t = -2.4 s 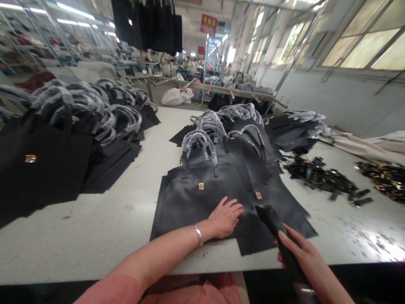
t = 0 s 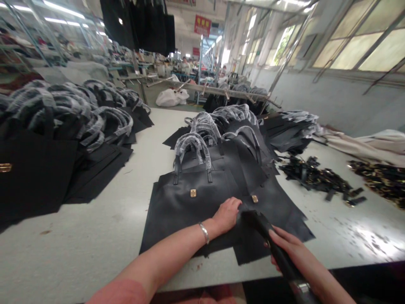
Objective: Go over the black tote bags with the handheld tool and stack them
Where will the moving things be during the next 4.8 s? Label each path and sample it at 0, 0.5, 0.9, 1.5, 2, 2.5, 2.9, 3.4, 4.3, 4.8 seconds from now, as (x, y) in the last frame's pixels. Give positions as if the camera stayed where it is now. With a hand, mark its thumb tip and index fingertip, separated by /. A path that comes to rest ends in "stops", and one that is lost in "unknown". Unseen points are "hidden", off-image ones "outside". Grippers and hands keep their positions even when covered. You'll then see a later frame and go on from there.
black handheld tool: (278, 252) (275, 240) (262, 223) (248, 204) (246, 206) (240, 212) (243, 214) (227, 224) (206, 216) (200, 228)
black tote bag with gold clasp: (195, 209) (193, 208) (196, 216) (198, 222) (200, 225) (206, 230) (208, 231) (211, 229) (216, 227) (214, 239)
left hand: (237, 210)/(242, 206) (237, 212)/(241, 206) (225, 227)/(226, 206) (231, 237)/(230, 212) (235, 241)/(233, 215) (241, 245)/(238, 220) (242, 245)/(239, 219) unknown
right hand: (267, 229)/(264, 225) (267, 219)/(268, 216) unknown

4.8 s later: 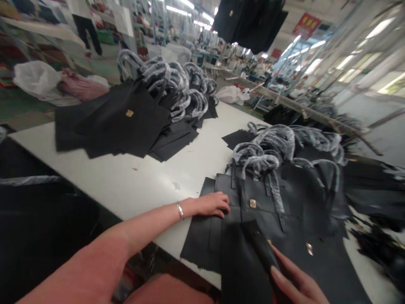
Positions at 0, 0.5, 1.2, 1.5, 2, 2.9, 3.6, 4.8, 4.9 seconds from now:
black handheld tool: (253, 243) (244, 252) (241, 240) hidden hidden (256, 232) outside (300, 267) (307, 263)
black tote bag with gold clasp: (259, 262) (260, 251) (259, 250) (263, 250) (264, 246) (256, 242) (263, 258) (257, 262) (257, 260)
left hand: (223, 218)/(225, 215) (230, 212)/(222, 211) (225, 220)/(225, 208) (227, 234)/(234, 219) (233, 233)/(236, 220) (237, 232)/(241, 209) (244, 228)/(239, 216) (227, 236)/(230, 233) (227, 236)/(230, 232)

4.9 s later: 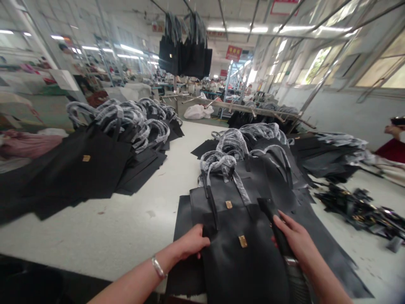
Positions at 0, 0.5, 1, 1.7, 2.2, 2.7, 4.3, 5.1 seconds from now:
black handheld tool: (282, 241) (316, 254) outside (288, 276) (286, 249) (243, 249) hidden outside
black tote bag with gold clasp: (242, 258) (215, 241) (224, 246) (224, 248) (230, 259) (232, 267) (155, 224) (155, 219)
black tote bag with gold clasp: (225, 211) (225, 211) (225, 211) (225, 211) (225, 211) (225, 211) (225, 211) (229, 226)
left hand: (210, 245)/(214, 240) (207, 213)/(210, 205) (267, 259)/(267, 244) (249, 262)/(245, 240) (257, 271)/(253, 246) (221, 253)/(220, 247) (173, 192)/(167, 182) (285, 256)/(280, 257)
right hand: (272, 218)/(275, 213) (305, 230)/(308, 221) outside/(362, 290) (270, 249)/(268, 237) (270, 232)/(276, 219) (233, 238)/(234, 225) unknown

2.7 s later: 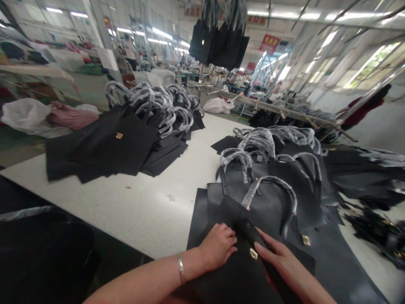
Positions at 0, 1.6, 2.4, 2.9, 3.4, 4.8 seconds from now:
black handheld tool: (263, 253) hidden outside outside (349, 296) (366, 303)
black tote bag with gold clasp: (244, 266) (175, 208) (175, 204) stops
black tote bag with gold clasp: (259, 211) (259, 211) (246, 227) (250, 227) (261, 255) (265, 284)
left hand: (236, 250)/(235, 244) (196, 182)/(190, 171) (304, 271)/(298, 270) (285, 238)/(285, 223) outside/(306, 276) outside

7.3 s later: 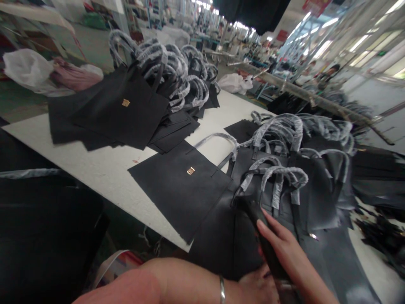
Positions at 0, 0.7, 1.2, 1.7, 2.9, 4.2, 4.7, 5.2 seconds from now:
black handheld tool: (266, 243) (314, 263) (322, 273) outside (329, 300) (294, 259) (305, 269) (316, 279)
black tote bag with gold clasp: (263, 258) (276, 276) (273, 273) (287, 293) (247, 261) (250, 263) (246, 241) (189, 178)
left hand: outside (256, 248)/(250, 213) (257, 222)/(251, 217) (388, 250)/(356, 238) (284, 283)/(283, 257) (251, 244)/(259, 240) (261, 215)/(258, 204) (238, 188)/(240, 181)
right hand: (259, 219)/(261, 208) (302, 237)/(299, 232) (323, 254)/(315, 240) outside (332, 281)/(325, 265) (297, 260)/(291, 240) unknown

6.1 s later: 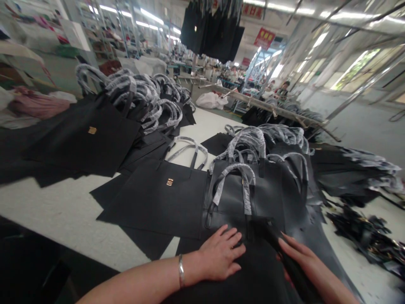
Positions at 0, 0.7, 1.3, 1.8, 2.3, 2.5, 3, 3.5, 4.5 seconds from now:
black handheld tool: (285, 257) (293, 261) (311, 258) (317, 260) (290, 281) (272, 270) (265, 256) (250, 257) (250, 255)
black tote bag with gold clasp: (235, 262) (236, 264) (238, 261) (246, 266) (264, 291) (259, 285) (257, 279) (262, 277) (260, 283)
left hand: (243, 268)/(247, 246) (241, 270)/(246, 249) (243, 271)/(247, 248) (249, 275)/(253, 253) (278, 302)/(280, 283) outside/(260, 282) outside/(260, 280) outside/(269, 295) outside/(269, 291)
right hand: (276, 235)/(273, 230) (284, 237)/(282, 235) (300, 235)/(300, 230) (309, 242)/(309, 236) (291, 274)/(286, 259) (263, 252)/(261, 240) (259, 239)/(259, 229) (240, 242)/(239, 232) (241, 230)/(242, 220)

